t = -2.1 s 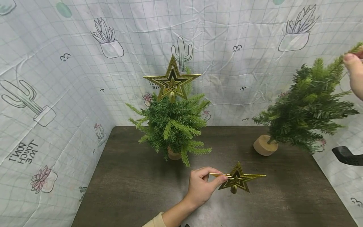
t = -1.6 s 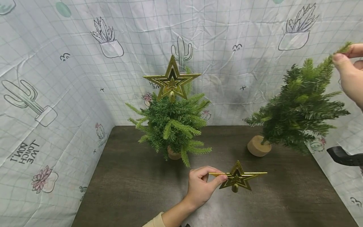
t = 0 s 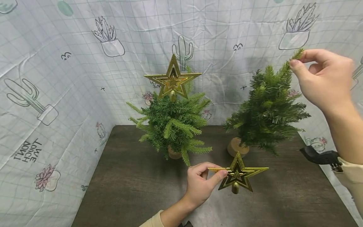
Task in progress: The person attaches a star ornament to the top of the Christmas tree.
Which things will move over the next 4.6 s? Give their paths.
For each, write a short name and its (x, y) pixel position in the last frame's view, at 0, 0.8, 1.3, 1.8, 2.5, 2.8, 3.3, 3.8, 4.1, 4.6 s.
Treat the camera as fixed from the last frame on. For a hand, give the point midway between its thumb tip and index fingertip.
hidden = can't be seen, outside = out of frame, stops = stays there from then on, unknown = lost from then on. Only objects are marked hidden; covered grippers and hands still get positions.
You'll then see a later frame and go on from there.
small dark green Christmas tree: (265, 112) (253, 115) (250, 116) stops
gold star tree topper: (238, 173) (238, 171) (240, 171) (239, 169) (238, 166) (238, 163) (238, 160) (237, 155) (236, 151) (237, 139)
left hand: (230, 170) (230, 167) (231, 167) (231, 164) (229, 162) (229, 160) (228, 156) (226, 151) (226, 146) (226, 135)
right hand: (298, 63) (280, 67) (274, 68) (276, 69) (285, 83) (288, 90) (288, 104) (284, 118) stops

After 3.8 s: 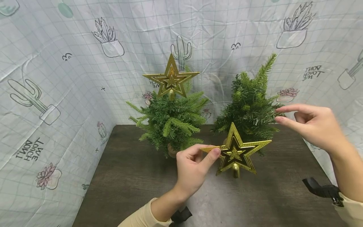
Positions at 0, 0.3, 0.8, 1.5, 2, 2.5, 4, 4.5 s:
gold star tree topper: (235, 153) (234, 149) (234, 137) (235, 114) (241, 102) (246, 84) (261, 48) (272, 35)
left hand: (224, 149) (223, 144) (224, 133) (224, 111) (230, 98) (234, 81) (250, 47) (260, 36)

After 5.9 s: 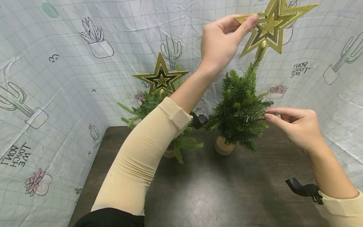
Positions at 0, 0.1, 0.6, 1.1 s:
gold star tree topper: (270, 25) (270, 24) (267, 36) hidden

